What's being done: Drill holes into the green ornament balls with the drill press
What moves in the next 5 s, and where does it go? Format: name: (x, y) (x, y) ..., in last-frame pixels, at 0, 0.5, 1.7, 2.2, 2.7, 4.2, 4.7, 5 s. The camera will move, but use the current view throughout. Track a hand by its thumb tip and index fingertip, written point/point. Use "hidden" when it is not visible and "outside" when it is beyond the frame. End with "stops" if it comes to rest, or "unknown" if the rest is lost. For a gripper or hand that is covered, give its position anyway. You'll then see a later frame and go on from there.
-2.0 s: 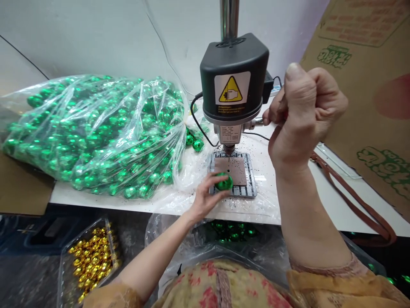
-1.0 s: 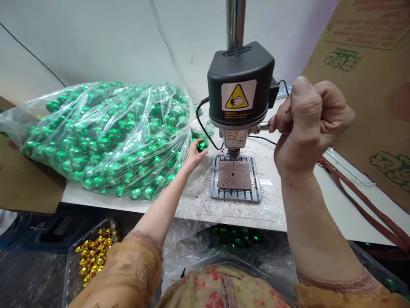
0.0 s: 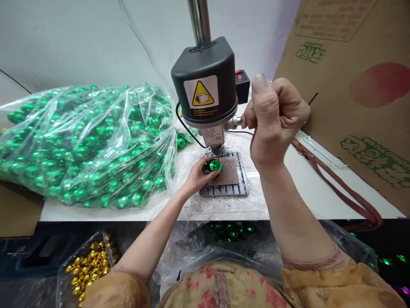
green ornament ball: (215, 166) (220, 167) (219, 166) (219, 167) (212, 175) hidden hidden hidden
green ornament ball: (181, 142) (181, 142) (181, 142) (181, 142) (181, 142) (199, 163) (213, 164) (218, 165)
drill press lever with red knob: (250, 118) (247, 119) (243, 129) (244, 131) (244, 120) (242, 121) (245, 121) (246, 121)
left hand: (219, 171)/(216, 158) (226, 172)/(219, 159) (227, 173)/(219, 160) (227, 174)/(219, 160) (223, 181)/(214, 168) (194, 154)/(200, 154) (218, 167)/(213, 157) (223, 170)/(216, 157)
right hand: (255, 76)/(263, 120) (258, 75)/(265, 117) (253, 131)/(264, 154) (246, 143)/(261, 163) (253, 74)/(262, 116) (253, 87)/(262, 127) (255, 90)/(261, 127) (254, 90)/(261, 127)

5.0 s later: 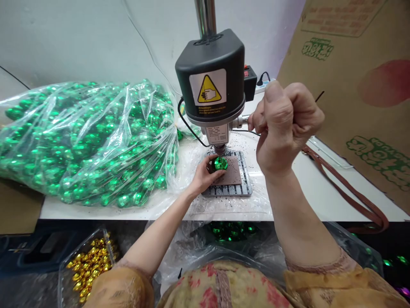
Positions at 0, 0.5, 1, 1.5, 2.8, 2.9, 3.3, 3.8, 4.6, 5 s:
drill press lever with red knob: (256, 119) (254, 121) (253, 126) (252, 128) (251, 118) (251, 119) (247, 117) (247, 116) (254, 121) (256, 118)
left hand: (226, 170)/(218, 157) (228, 173)/(221, 159) (228, 173)/(221, 159) (228, 173)/(221, 160) (237, 253)/(238, 234) (229, 236)/(231, 219) (183, 142)/(186, 136) (189, 142)/(188, 133) (210, 162)/(207, 153) (221, 166)/(216, 156)
right hand: (268, 85)/(271, 126) (267, 94)/(276, 135) (266, 117)/(275, 149) (261, 131)/(271, 157) (267, 77)/(273, 121) (267, 78)/(274, 122) (269, 78)/(270, 122) (265, 84)/(270, 125) (269, 88)/(272, 128) (271, 89)/(272, 126)

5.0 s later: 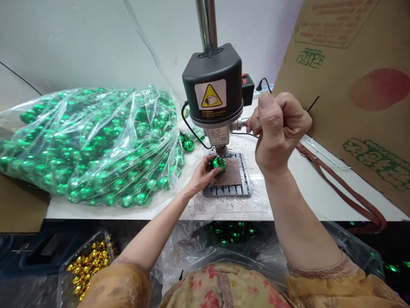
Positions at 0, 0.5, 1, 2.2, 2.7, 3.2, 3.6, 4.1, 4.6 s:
green ornament ball: (218, 163) (221, 163) (225, 168) (225, 168) (225, 167) (223, 167) (215, 176) (236, 239) (229, 235)
drill press lever with red knob: (252, 121) (252, 119) (252, 115) (249, 130) (249, 134) (249, 115) (248, 111) (249, 115) (249, 121)
left hand: (222, 167)/(217, 157) (224, 168)/(218, 157) (229, 173)/(222, 161) (229, 174)/(222, 161) (230, 173)/(222, 161) (228, 173)/(221, 162) (220, 183)/(214, 170) (240, 257)/(236, 235) (236, 251)/(221, 229)
right hand: (263, 96)/(267, 128) (263, 80)/(268, 121) (259, 71)/(268, 112) (255, 135)/(266, 157) (250, 145)/(264, 163) (253, 58)/(266, 106) (250, 45)/(263, 89) (256, 35)/(265, 87) (262, 54)/(268, 79)

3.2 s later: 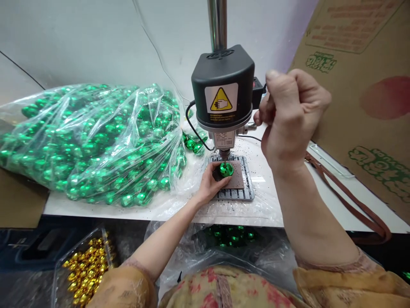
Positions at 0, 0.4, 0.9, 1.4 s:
green ornament ball: (226, 170) (218, 179) (238, 244) (230, 240)
left hand: (231, 176)/(223, 164) (223, 187)/(217, 173) (241, 263)/(237, 241) (237, 256)/(223, 234)
right hand: (270, 62)/(278, 111) (267, 48)/(277, 94) (274, 38)/(278, 92) (282, 58)/(283, 84)

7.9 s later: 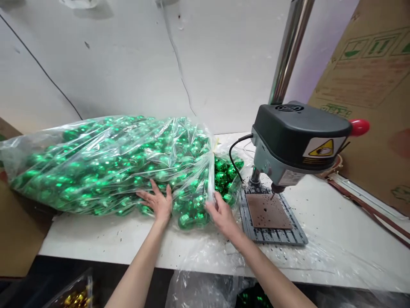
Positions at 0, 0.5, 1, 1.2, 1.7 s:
clear plastic bag of green ornament balls: (122, 169) (124, 176) (124, 182) (127, 186) (140, 186)
left hand: (169, 184)/(150, 180) (182, 194)/(174, 183) (181, 202)/(176, 189) (190, 207)/(185, 194) (229, 219)/(233, 210)
right hand: (206, 200)/(206, 193) (203, 229)/(206, 204) (210, 239)/(209, 215) (221, 241)/(215, 217) (302, 242)/(255, 230)

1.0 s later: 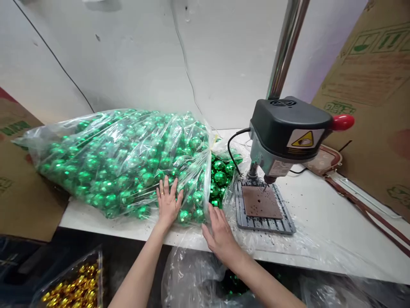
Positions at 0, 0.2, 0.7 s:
clear plastic bag of green ornament balls: (129, 164) (132, 166) (143, 167)
left hand: (180, 189)/(177, 178) (188, 193)/(183, 181) (223, 206)/(228, 199)
right hand: (205, 222)/(205, 201) (214, 224)/(210, 203) (283, 224)/(244, 214)

